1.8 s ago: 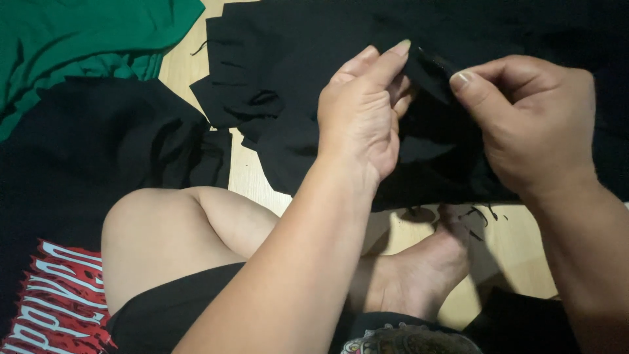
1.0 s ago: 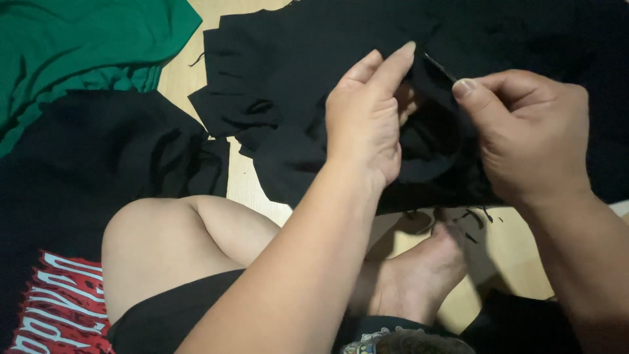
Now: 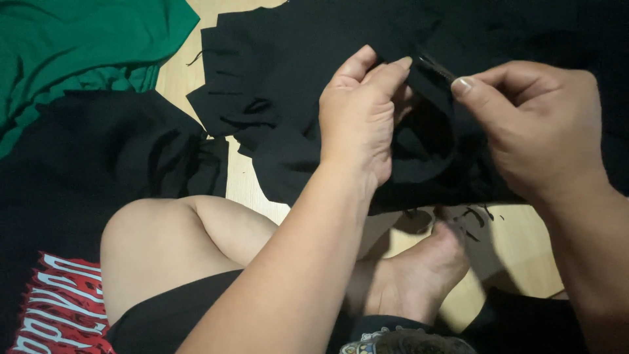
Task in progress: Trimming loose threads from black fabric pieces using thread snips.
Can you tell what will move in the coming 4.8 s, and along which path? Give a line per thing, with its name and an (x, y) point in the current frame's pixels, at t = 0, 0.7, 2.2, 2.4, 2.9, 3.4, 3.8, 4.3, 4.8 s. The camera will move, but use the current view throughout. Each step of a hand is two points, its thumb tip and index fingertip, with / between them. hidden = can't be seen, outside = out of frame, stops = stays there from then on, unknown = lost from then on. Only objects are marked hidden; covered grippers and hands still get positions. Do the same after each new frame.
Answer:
black thread snips: (445, 75) (438, 77) (442, 71) (446, 69) (438, 83) (442, 80) (448, 78) (449, 79) (440, 87)
left hand: (409, 60)/(377, 40) (400, 48)/(381, 52) (420, 59)/(343, 33) (421, 59)/(347, 37) (396, 51)/(356, 42) (409, 47)/(363, 53) (411, 54)/(356, 48) (412, 61)/(358, 53) (418, 76)/(330, 45)
right hand: (460, 81)/(459, 90) (449, 82)/(450, 89) (454, 77)/(455, 83) (457, 79)/(457, 90) (451, 88)/(448, 95) (457, 86)/(455, 92) (459, 87)/(456, 101) (460, 86)/(458, 107) (450, 93)/(451, 103)

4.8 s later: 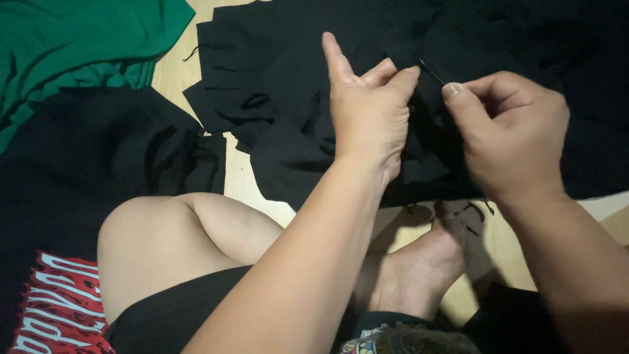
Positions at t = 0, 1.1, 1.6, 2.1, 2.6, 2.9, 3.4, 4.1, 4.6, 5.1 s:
black thread snips: (438, 80) (445, 93) (440, 97) (434, 109) (438, 103) (440, 99) (420, 106) (404, 106) stops
black fabric piece: (421, 110) (423, 119) (416, 114) (414, 125) (418, 127) (420, 128) (405, 128) (392, 125) stops
left hand: (416, 68)/(326, 37) (418, 80)/(362, 64) (403, 55)/(342, 18) (401, 77)/(333, 82) (414, 79)/(351, 68) (421, 84)/(348, 61) (407, 89)/(346, 68) (401, 93)/(336, 79) (400, 90)/(337, 78) (398, 89)/(343, 77)
right hand: (449, 85)/(450, 95) (455, 101)/(449, 113) (449, 103)/(446, 115) (445, 116)/(443, 125) (450, 111)/(448, 121) (452, 107)/(450, 116) (432, 109)/(429, 124) (421, 111)/(418, 115) stops

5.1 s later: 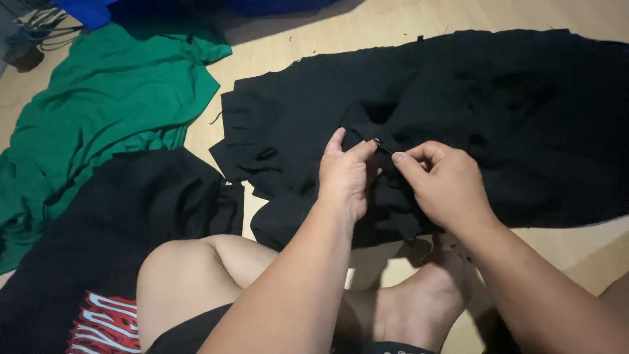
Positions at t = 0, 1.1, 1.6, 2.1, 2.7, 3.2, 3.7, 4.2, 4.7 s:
black thread snips: (388, 151) (384, 156) (386, 156) (390, 146) (401, 142) (405, 139) (400, 134) (398, 140) (403, 143)
left hand: (380, 141)/(338, 132) (376, 146)/(340, 135) (377, 149)/(343, 133) (381, 146)/(349, 130) (388, 144)/(355, 126) (397, 146)/(369, 122) (393, 137)/(361, 119) stops
right hand: (401, 158)/(401, 160) (399, 161)/(397, 162) (400, 163)/(398, 162) (400, 155)/(399, 151) (410, 152)/(409, 148) (414, 149)/(410, 144) (403, 151)/(403, 132) (401, 160)/(400, 143) (407, 161)/(403, 146)

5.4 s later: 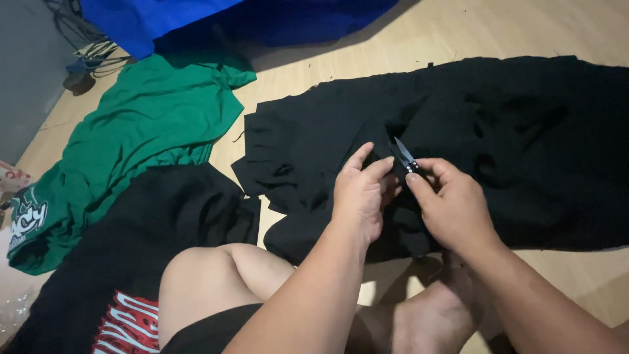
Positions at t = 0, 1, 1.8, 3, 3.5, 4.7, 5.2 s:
black thread snips: (409, 161) (393, 154) (400, 158) (403, 160) (400, 169) (400, 163) (399, 154)
black fabric piece: (401, 192) (386, 189) (393, 191) (395, 185) (393, 187) (397, 185) (394, 180)
left hand: (394, 159)/(370, 146) (378, 154)/(356, 143) (384, 161)/(363, 149) (373, 150)/(352, 136) (380, 153)/(359, 140) (382, 149)/(359, 136) (375, 137)/(352, 129)
right hand: (412, 179)/(410, 163) (397, 171)/(396, 157) (405, 176)/(401, 163) (413, 173)/(407, 163) (409, 180)/(404, 170) (413, 174)/(407, 166) (414, 165)/(408, 154)

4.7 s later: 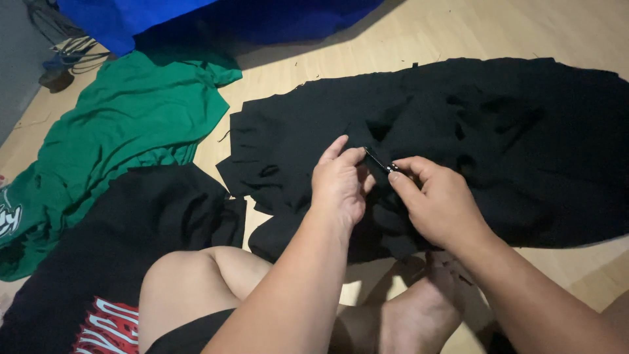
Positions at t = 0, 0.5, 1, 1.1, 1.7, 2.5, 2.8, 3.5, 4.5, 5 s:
black thread snips: (384, 165) (383, 156) (384, 151) (388, 155) (391, 170) (392, 167) (385, 162) (390, 168) (393, 162) (394, 155)
left hand: (367, 151)/(345, 137) (359, 139)/(338, 130) (360, 134)/(317, 120) (365, 143)/(317, 131) (370, 152)/(332, 142) (371, 151)/(345, 136) (366, 150)/(333, 135) (363, 146)/(356, 133) (362, 138)/(321, 130) (368, 136)/(323, 133)
right hand: (397, 177)/(391, 168) (398, 167)/(391, 156) (400, 154)/(392, 146) (404, 161)/(395, 153) (401, 181)/(395, 170) (402, 176)/(398, 165) (398, 169)/(392, 160) (403, 176)/(397, 166) (405, 170)/(399, 157) (408, 161)/(399, 156)

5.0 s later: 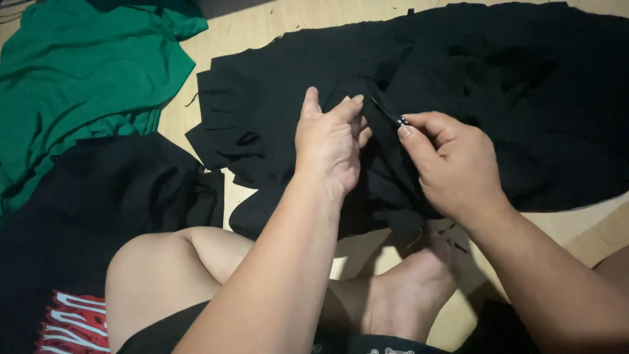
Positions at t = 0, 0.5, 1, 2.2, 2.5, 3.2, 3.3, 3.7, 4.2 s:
black thread snips: (394, 117) (405, 122) (409, 130) (410, 134) (413, 132) (418, 138) (417, 141) (415, 147) (414, 152)
black fabric piece: (378, 146) (386, 148) (392, 153) (390, 153) (392, 154) (396, 158) (397, 161) (392, 156) (391, 157)
left hand: (365, 94)/(308, 91) (381, 104)/(318, 95) (389, 122)/(328, 102) (384, 111)/(324, 98) (385, 109)/(334, 99) (386, 117)/(333, 88) (388, 120)/(335, 89) (360, 93)/(366, 111) (383, 97)/(375, 110)
right hand: (410, 124)/(400, 118) (420, 134)/(411, 126) (428, 144)/(414, 140) (424, 144)/(417, 135) (429, 140)/(420, 129) (427, 153)/(421, 146) (427, 156)/(421, 149) (425, 162)/(420, 155) (425, 164)/(419, 157)

